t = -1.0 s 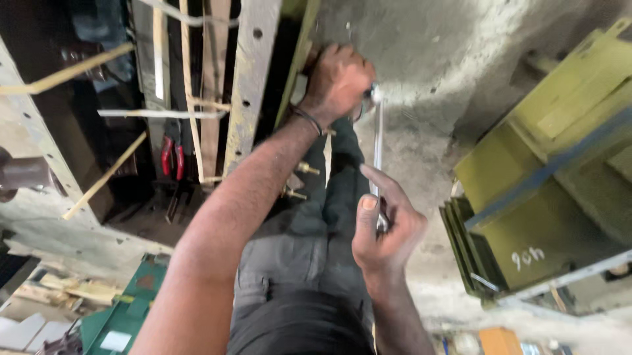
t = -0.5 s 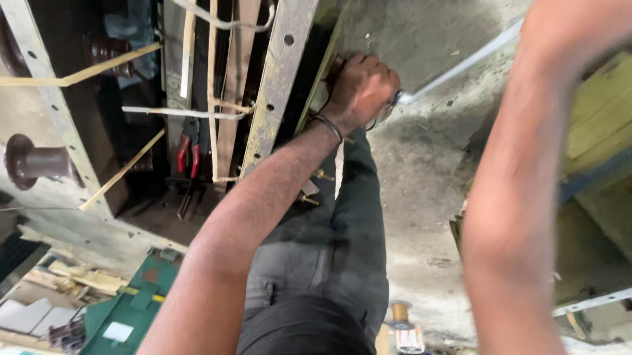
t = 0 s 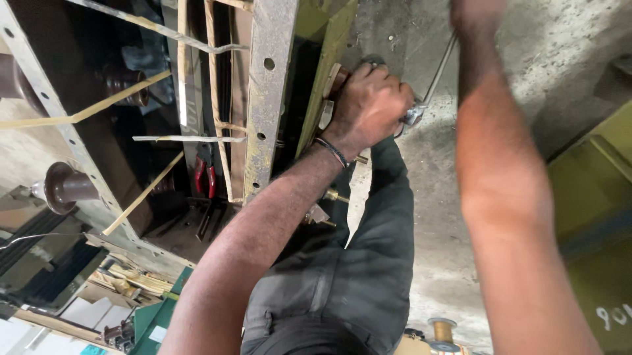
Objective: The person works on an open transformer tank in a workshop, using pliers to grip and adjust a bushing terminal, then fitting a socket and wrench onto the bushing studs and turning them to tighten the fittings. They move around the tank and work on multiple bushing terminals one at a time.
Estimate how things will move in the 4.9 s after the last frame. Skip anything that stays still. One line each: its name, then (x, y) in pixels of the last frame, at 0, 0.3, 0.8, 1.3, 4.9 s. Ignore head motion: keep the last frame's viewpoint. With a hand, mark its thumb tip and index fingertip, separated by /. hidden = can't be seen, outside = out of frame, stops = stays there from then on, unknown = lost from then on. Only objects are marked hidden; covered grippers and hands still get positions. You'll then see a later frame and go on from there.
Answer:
long steel socket wrench: (439, 71) (427, 95) (424, 100) (408, 124) (415, 110)
right hand: outside (447, 50)/(424, 41) (409, 86)/(424, 66) (399, 138)/(397, 132) (414, 103)/(413, 94)

